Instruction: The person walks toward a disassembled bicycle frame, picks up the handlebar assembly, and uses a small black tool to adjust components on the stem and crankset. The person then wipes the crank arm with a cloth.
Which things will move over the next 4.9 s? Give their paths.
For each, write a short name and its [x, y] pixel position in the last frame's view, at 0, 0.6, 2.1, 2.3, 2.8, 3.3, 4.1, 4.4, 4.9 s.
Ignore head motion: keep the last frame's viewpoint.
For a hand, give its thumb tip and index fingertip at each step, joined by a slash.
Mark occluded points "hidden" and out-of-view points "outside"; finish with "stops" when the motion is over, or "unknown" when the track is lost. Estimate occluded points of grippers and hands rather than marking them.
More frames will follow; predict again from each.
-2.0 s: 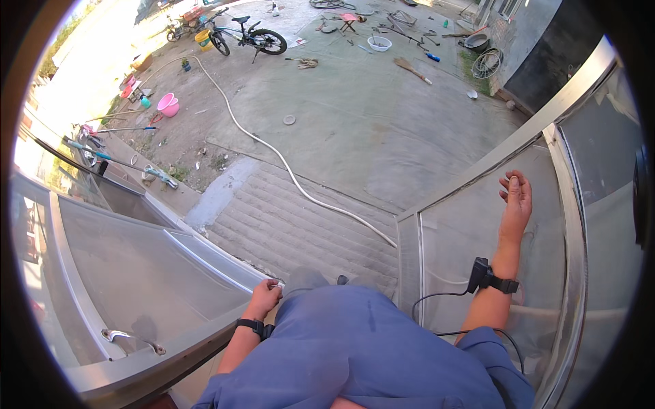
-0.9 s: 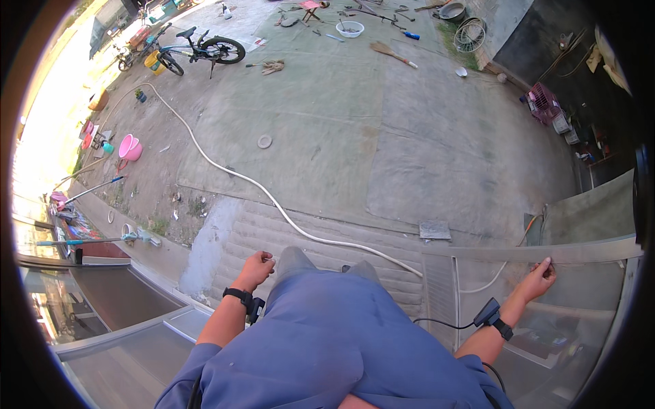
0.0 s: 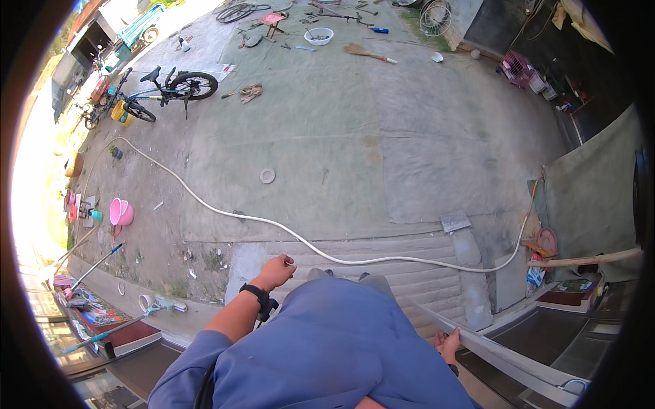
metal-framed screen door: [517, 368] [497, 384] hidden hidden hidden hidden hidden hidden hidden
left hand: [294, 267]/[290, 262] [298, 258]/[295, 253] [289, 156]/[287, 159] [289, 122]/[286, 125] [290, 73]/[287, 77] [300, 48]/[298, 52] [313, 16]/[311, 19] [317, 11]/[315, 14] [321, 3]/[319, 6]
right hand: [459, 327]/[452, 330] [444, 358]/[429, 355] [420, 141]/[419, 147] [414, 125]/[414, 132] [397, 77]/[398, 84] [386, 40]/[387, 46] [386, 21]/[387, 26] [384, 10]/[385, 15] [385, 5]/[386, 10]

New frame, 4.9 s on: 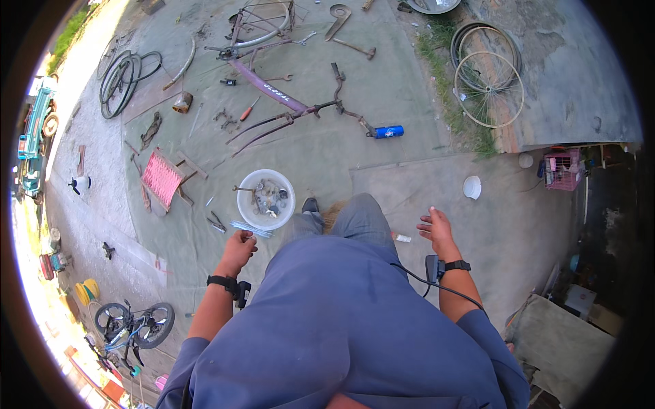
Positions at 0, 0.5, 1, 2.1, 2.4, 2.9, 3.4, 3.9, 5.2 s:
left hand: [254, 239]/[252, 235] [276, 214]/[272, 213] [318, 198]/[311, 199] [326, 200]/[319, 203] [319, 186]/[315, 190] [324, 177]/[321, 181] [364, 169]/[361, 174] [372, 144]/[369, 148] [389, 124]/[379, 133]
right hand: [432, 207]/[429, 211] [439, 167]/[435, 172] [462, 148]/[458, 155] [455, 138]/[452, 145] [448, 119]/[447, 127] [399, 68]/[400, 74] [367, 83]/[367, 81] [350, 107]/[341, 102] [340, 100]/[342, 99]

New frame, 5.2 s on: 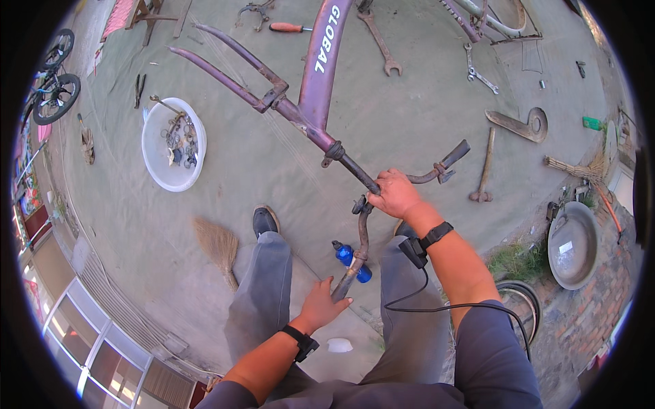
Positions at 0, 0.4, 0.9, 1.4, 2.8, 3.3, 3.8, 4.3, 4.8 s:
purple bicycle frame with handlebars: [325, 46] [319, 13] outside outside outside outside outside outside outside
left hand: [346, 298]/[330, 280] [338, 323]/[326, 300] [256, 389]/[244, 334] unknown
right hand: [372, 196]/[378, 193] [371, 183]/[385, 184] [373, 134]/[400, 147] [340, 32]/[374, 68] unknown

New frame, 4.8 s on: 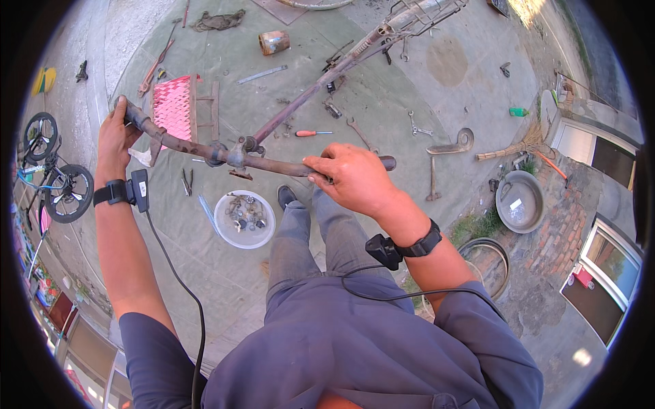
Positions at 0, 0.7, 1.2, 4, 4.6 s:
purple bicycle frame with handlebars: [301, 100] [284, 96] [293, 106] hidden [333, 94]
black folding multi-tool: [331, 86] [331, 86] [331, 86] [350, 106] [407, 109]
left hand: [123, 98]/[132, 106] [118, 132]/[132, 136] [271, 162]/[270, 140] unknown
right hand: [317, 178]/[311, 164] [299, 161]/[295, 143] [296, 166]/[292, 140] [352, 106]/[352, 105] [412, 113]/[404, 115]

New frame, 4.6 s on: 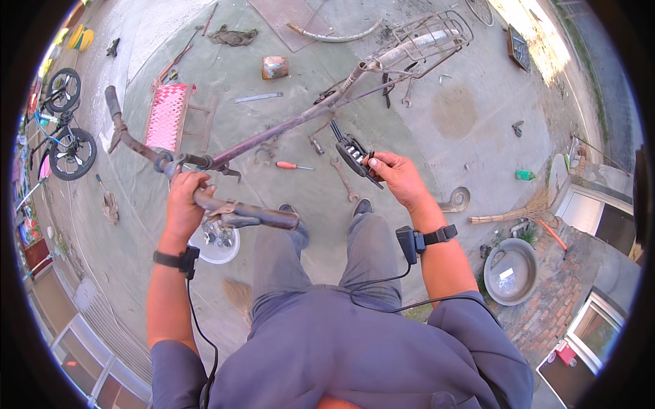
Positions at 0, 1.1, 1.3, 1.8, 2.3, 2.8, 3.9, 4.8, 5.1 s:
purple bicycle frame with handlebars: [281, 130] [250, 123] [246, 122] [235, 130] [236, 129] [222, 134] stops
black folding multi-tool: [354, 155] [270, 160] [265, 170] [261, 185] [257, 172] [234, 174] [202, 237] [199, 230] [197, 226]
left hand: [211, 189]/[206, 180] [230, 213]/[233, 212] [225, 215]/[229, 215] [218, 214]/[220, 216] [217, 212]/[222, 211] [192, 212]/[188, 191] [147, 235]/[165, 217] [158, 234]/[159, 216] [166, 233]/[151, 217]
right hand: [370, 161]/[362, 162] [262, 150]/[258, 158] [256, 164]/[253, 172] [249, 188]/[246, 195] [241, 174]/[238, 180] [210, 173]/[209, 180] [174, 213]/[181, 225] [171, 215]/[178, 215] [177, 216]/[181, 210]

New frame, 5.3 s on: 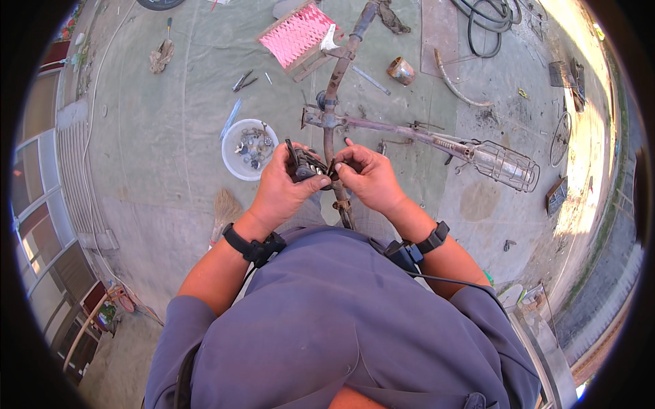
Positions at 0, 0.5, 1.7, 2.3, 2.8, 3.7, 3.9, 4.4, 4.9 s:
black folding multi-tool: [309, 168] [302, 169] [321, 159] [320, 161] [335, 181] [334, 180] [333, 176] [335, 183] [339, 198]
left hand: [326, 178]/[306, 151] [300, 156]/[302, 147] [298, 136]/[331, 151] [295, 148]/[328, 163] [310, 185]/[314, 206] [337, 195]/[325, 187] [338, 189]/[330, 179] [343, 198]/[331, 183] [342, 214]/[337, 194]
right hand: [341, 167]/[335, 165] [337, 187]/[319, 164] [313, 199]/[320, 144] [337, 191]/[342, 152] [367, 171]/[359, 171] [354, 148]/[360, 159] [362, 146]/[357, 160] [363, 137]/[355, 143] [356, 155]/[346, 153]

